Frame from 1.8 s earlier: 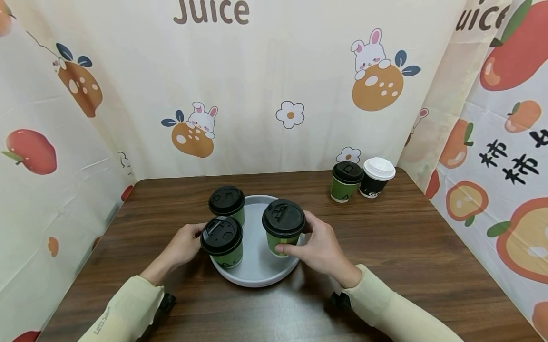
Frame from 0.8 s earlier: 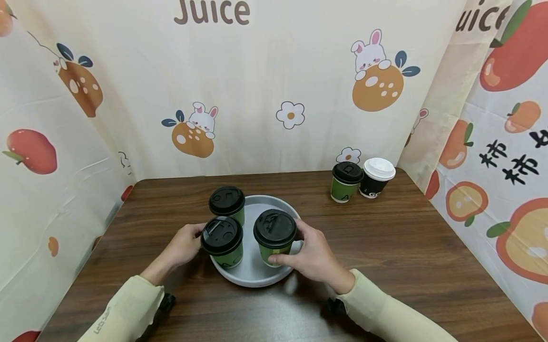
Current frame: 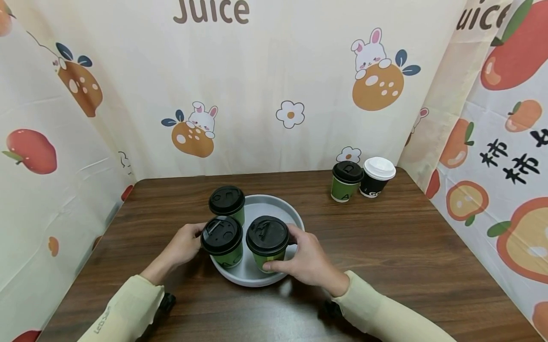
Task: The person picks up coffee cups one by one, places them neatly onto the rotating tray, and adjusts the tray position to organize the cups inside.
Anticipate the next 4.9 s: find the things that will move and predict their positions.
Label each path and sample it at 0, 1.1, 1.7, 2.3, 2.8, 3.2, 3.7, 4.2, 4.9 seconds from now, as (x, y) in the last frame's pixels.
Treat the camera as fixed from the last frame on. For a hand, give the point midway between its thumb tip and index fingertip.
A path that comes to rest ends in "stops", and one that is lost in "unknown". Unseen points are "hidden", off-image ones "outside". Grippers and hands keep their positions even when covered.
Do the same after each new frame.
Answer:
right hand: (266, 251) (262, 257) (263, 259) (263, 259) (266, 258) (272, 255) (282, 250) (290, 242) (295, 227)

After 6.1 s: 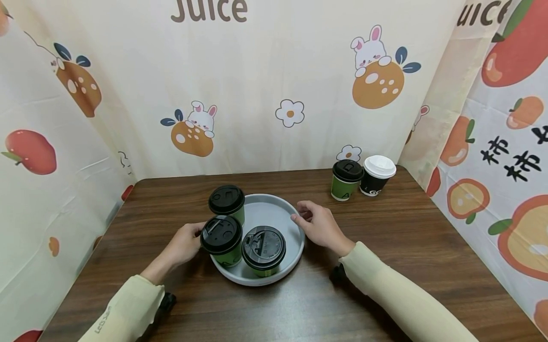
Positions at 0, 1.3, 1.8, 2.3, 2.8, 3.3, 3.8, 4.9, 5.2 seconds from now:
green coffee cup with black lid: (264, 252) (264, 252) (264, 252) (262, 251) (261, 252) (260, 253) (257, 252) (251, 253) (249, 253)
green coffee cup with black lid: (223, 241) (223, 241) (223, 241) (222, 240) (222, 239) (220, 238) (220, 236) (218, 231) (219, 230)
left hand: (215, 230) (215, 229) (215, 229) (215, 229) (212, 227) (205, 225) (201, 225) stops
right hand: (295, 211) (292, 209) (292, 210) (293, 211) (294, 212) (295, 214) (296, 217) (298, 223) (299, 225)

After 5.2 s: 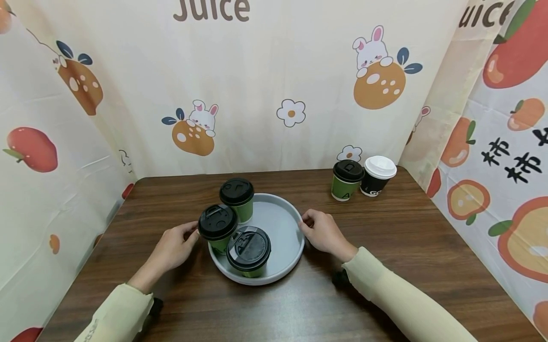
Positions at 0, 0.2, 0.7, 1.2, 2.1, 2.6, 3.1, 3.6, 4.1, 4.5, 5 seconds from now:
green coffee cup with black lid: (249, 252) (248, 252) (246, 251) (243, 251) (239, 250) (237, 249) (234, 248) (231, 246) (228, 245) stops
green coffee cup with black lid: (219, 229) (218, 228) (218, 226) (218, 223) (219, 218) (219, 217) (220, 214) (222, 211) (224, 208) stops
green coffee cup with black lid: (238, 200) (239, 200) (241, 199) (243, 198) (246, 197) (247, 197) (250, 196) (253, 196) (257, 196) stops
left hand: (199, 227) (199, 227) (197, 228) (197, 229) (198, 231) (201, 231) (202, 232) (204, 233) (208, 232) stops
right hand: (299, 225) (300, 226) (301, 228) (302, 231) (303, 237) (303, 239) (303, 242) (302, 247) (301, 252) (300, 255) (299, 256)

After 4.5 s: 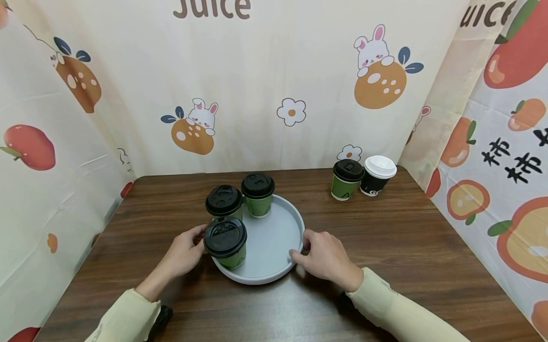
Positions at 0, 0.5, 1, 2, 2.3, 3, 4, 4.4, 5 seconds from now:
right hand: (300, 254) (299, 255) (299, 253) (313, 228) (317, 221) (328, 208) (347, 193) (349, 192) (351, 187)

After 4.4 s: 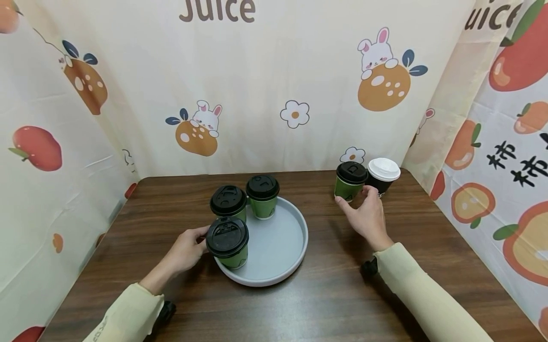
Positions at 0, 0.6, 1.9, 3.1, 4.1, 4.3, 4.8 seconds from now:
right hand: (352, 194) (354, 190) (354, 185) (353, 183) (350, 184) (349, 184) (345, 185)

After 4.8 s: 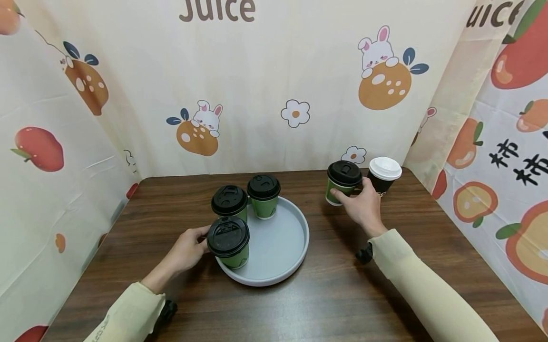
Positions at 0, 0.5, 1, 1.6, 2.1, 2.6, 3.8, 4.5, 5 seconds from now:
green coffee cup with black lid: (342, 183) (339, 183) (335, 184) (331, 185) (326, 188) (322, 191) (314, 197) (310, 200) (306, 205)
right hand: (346, 184) (341, 185) (337, 186) (333, 187) (327, 190) (323, 194) (316, 199) (311, 204) (307, 209)

